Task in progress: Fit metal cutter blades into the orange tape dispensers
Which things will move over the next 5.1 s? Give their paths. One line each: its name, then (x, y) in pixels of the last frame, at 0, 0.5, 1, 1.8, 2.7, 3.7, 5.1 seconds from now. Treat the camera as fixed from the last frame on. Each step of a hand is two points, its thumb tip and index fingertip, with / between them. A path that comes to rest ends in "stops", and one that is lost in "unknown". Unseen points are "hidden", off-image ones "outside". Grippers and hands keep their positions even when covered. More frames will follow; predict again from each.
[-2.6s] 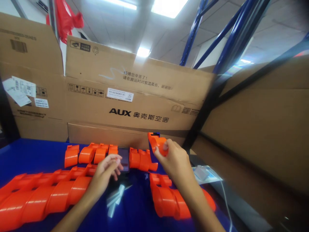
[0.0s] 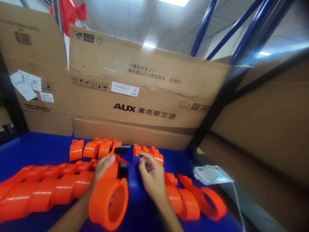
orange tape dispenser: hidden hidden (109, 184) (123, 196) (125, 195) (122, 196) (120, 199)
black blade cover: (123, 151) (120, 149) (118, 146) (126, 158) (124, 158) (124, 158) (127, 161)
right hand: (141, 158)/(139, 155) (136, 167)/(133, 164) (137, 162)/(134, 161) (134, 168)/(133, 155) (136, 169)/(130, 155) (134, 168)/(132, 156) (138, 167)/(134, 159)

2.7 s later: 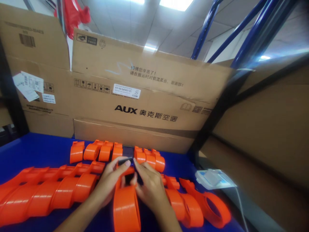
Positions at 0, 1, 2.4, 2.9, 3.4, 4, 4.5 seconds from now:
orange tape dispenser: (126, 200) (124, 201) (121, 204) (113, 201) (108, 194) (114, 198) (122, 210)
black blade cover: (126, 161) (126, 161) (128, 164) (138, 162) (132, 176) (128, 176) hidden
metal cutter blade: hidden hidden hidden (123, 156) (113, 150) (117, 152) (134, 169)
left hand: (130, 161)/(130, 158) (127, 160)/(129, 165) (128, 163)/(129, 163) (121, 156)/(125, 156) (109, 150)/(116, 148) (117, 154)/(120, 153) (136, 174)/(133, 170)
right hand: (138, 172)/(132, 158) (135, 172)/(134, 159) (140, 171)/(135, 162) (142, 167)/(139, 160) (141, 177)/(136, 173) (137, 173)/(133, 173) (136, 169)/(136, 171)

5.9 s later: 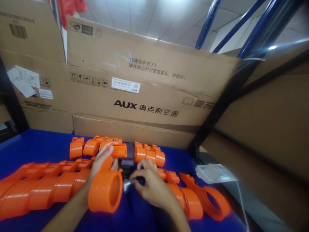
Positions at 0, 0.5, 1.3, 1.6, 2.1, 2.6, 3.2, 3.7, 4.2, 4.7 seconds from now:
orange tape dispenser: (105, 184) (142, 167) (181, 148) (175, 156) (173, 160) stops
orange tape dispenser: (210, 198) (210, 198) (210, 198) (210, 198) (210, 198) (219, 211) (232, 207) (150, 187) (129, 188) (129, 192)
right hand: (135, 179)/(131, 179) (124, 196)/(129, 156) (179, 145)/(188, 141) (172, 151)/(179, 148) (188, 163)/(193, 162) (189, 178)/(193, 175) (191, 165)/(200, 166) (140, 155)/(148, 145) (145, 144)/(141, 155) (137, 161)/(132, 161)

